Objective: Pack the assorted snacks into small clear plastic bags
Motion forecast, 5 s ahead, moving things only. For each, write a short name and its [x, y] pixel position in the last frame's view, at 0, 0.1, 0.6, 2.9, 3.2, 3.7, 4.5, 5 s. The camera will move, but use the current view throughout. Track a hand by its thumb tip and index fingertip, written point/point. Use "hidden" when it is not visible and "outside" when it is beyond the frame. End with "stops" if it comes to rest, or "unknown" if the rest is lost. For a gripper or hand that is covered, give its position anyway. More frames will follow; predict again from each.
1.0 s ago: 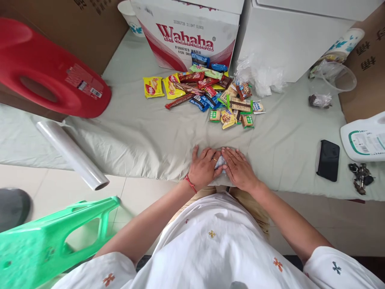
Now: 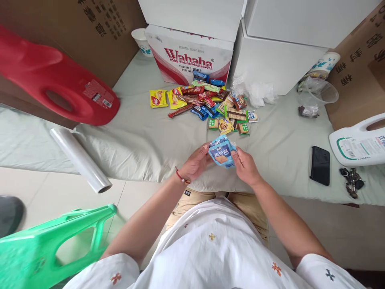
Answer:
light blue snack packet in plastic wrap: [221, 152] [220, 153] [219, 159] [323, 115] stops
clear plastic wrap sheet: [266, 92] [266, 92] [266, 92] [255, 91] [261, 115] [231, 160] [242, 169] [230, 163]
left hand: [209, 144]/[219, 146] [209, 146]/[219, 148] [224, 160]/[219, 156] [175, 167]/[171, 164] [189, 168]/[186, 166] [222, 156]/[223, 160] [236, 169]/[231, 165] [205, 149]/[205, 159]
right hand: [232, 152]/[229, 158] [229, 153]/[227, 160] [225, 156]/[225, 163] [258, 85]/[258, 88] [258, 123]/[257, 126] [245, 171]/[245, 170] [255, 170]/[254, 168] [264, 170]/[264, 168]

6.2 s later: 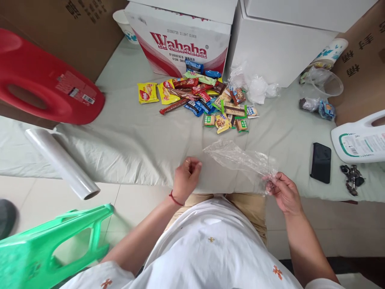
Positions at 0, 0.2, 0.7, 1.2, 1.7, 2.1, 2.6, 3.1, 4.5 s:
clear plastic wrap sheet: [242, 161] [245, 164] [258, 161] [257, 162] [244, 169] [210, 164] [212, 161] [225, 162] [233, 165]
left hand: [203, 164]/[201, 166] [227, 174]/[225, 181] [239, 154]/[225, 147] [251, 157]/[244, 153] [237, 153]/[235, 156] [186, 144]/[186, 147] [200, 165]/[206, 163] [203, 159]/[203, 146] [208, 160]/[209, 146]
right hand: [272, 179]/[275, 181] [263, 183]/[266, 187] [253, 196]/[253, 200] [239, 202]/[238, 205] [252, 153]/[253, 152] [230, 142]/[231, 147] [223, 144]/[228, 149] [247, 143]/[252, 141] [248, 127]/[252, 130]

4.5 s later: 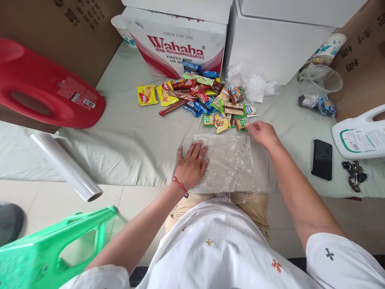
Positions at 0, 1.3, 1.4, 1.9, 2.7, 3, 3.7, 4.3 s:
clear plastic wrap sheet: [233, 164] [225, 166] [224, 166] [224, 167] [226, 166] [226, 166] [224, 168] [222, 168]
green-edged cracker packet: [241, 124] [236, 144] [222, 164] stops
small brown snack bar: [230, 120] [230, 120] [230, 120] [230, 120] [230, 120] [231, 118] [223, 162] [223, 164]
right hand: [247, 126]/[251, 129] [243, 151]/[233, 138] [232, 170]/[217, 159] [224, 170]/[220, 158] [239, 123]/[238, 126] [227, 118]/[232, 116] [219, 156]/[218, 157] [222, 173]/[223, 161]

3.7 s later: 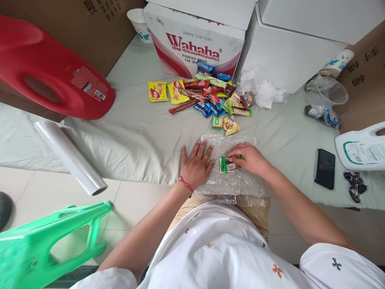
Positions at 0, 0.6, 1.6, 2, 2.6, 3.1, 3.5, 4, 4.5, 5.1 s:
clear plastic wrap sheet: [232, 170] [229, 171] [230, 176] [229, 176] [232, 177] [240, 174] [238, 175] [221, 174] [214, 168] [227, 165]
left hand: [214, 160]/[213, 146] [214, 161]/[214, 147] [206, 156]/[214, 157] [200, 182]/[207, 180] [207, 185]/[220, 179] [220, 176]/[229, 172] [223, 172]/[234, 169] [214, 161]/[221, 160] [199, 165]/[201, 171] [224, 166]/[231, 156]
right hand: [228, 158]/[226, 159] [229, 175]/[230, 164] [246, 163]/[242, 166] [245, 174]/[242, 178] [251, 165]/[243, 166] [248, 197]/[243, 187] [247, 191]/[240, 192] [229, 158]/[224, 159] [228, 159]/[224, 161] [231, 158]/[227, 155]

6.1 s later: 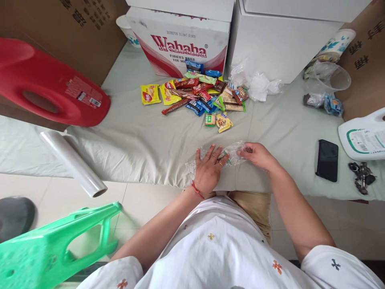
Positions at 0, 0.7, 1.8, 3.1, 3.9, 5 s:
clear plastic wrap sheet: [224, 158] [206, 166] [202, 169] [226, 156] [236, 152] [231, 156]
green-edged cracker packet: [224, 158] [216, 164] [213, 167] hidden hidden hidden
left hand: [217, 164]/[230, 156] [199, 153]/[197, 149] [190, 160]/[190, 154] [221, 153]/[227, 145] [231, 154]/[234, 146] [224, 141]/[224, 148]
right hand: [236, 151]/[242, 154] [221, 163]/[215, 161] [210, 177]/[207, 160] [226, 159]/[220, 151] [239, 147]/[238, 150] unknown

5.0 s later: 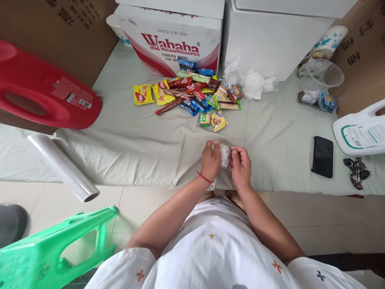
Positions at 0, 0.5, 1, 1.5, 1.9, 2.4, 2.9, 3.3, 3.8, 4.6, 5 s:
clear plastic wrap sheet: [225, 156] [228, 146] [224, 145] [223, 145] [224, 146] [270, 135] [323, 91] stops
crumpled clear plastic wrap: [265, 84] [265, 84] [265, 84] [265, 84] [265, 84] [265, 84] [265, 84] [265, 84] [269, 84] [236, 135] [231, 138]
left hand: [218, 141]/[219, 148] [228, 129]/[226, 139] [224, 127]/[224, 139] [221, 125]/[222, 135] [223, 127]/[223, 133] [229, 133]/[227, 137] [226, 139]/[223, 125] [211, 131]/[205, 121] [220, 133]/[212, 120] [229, 132]/[227, 136] [230, 133]/[228, 139]

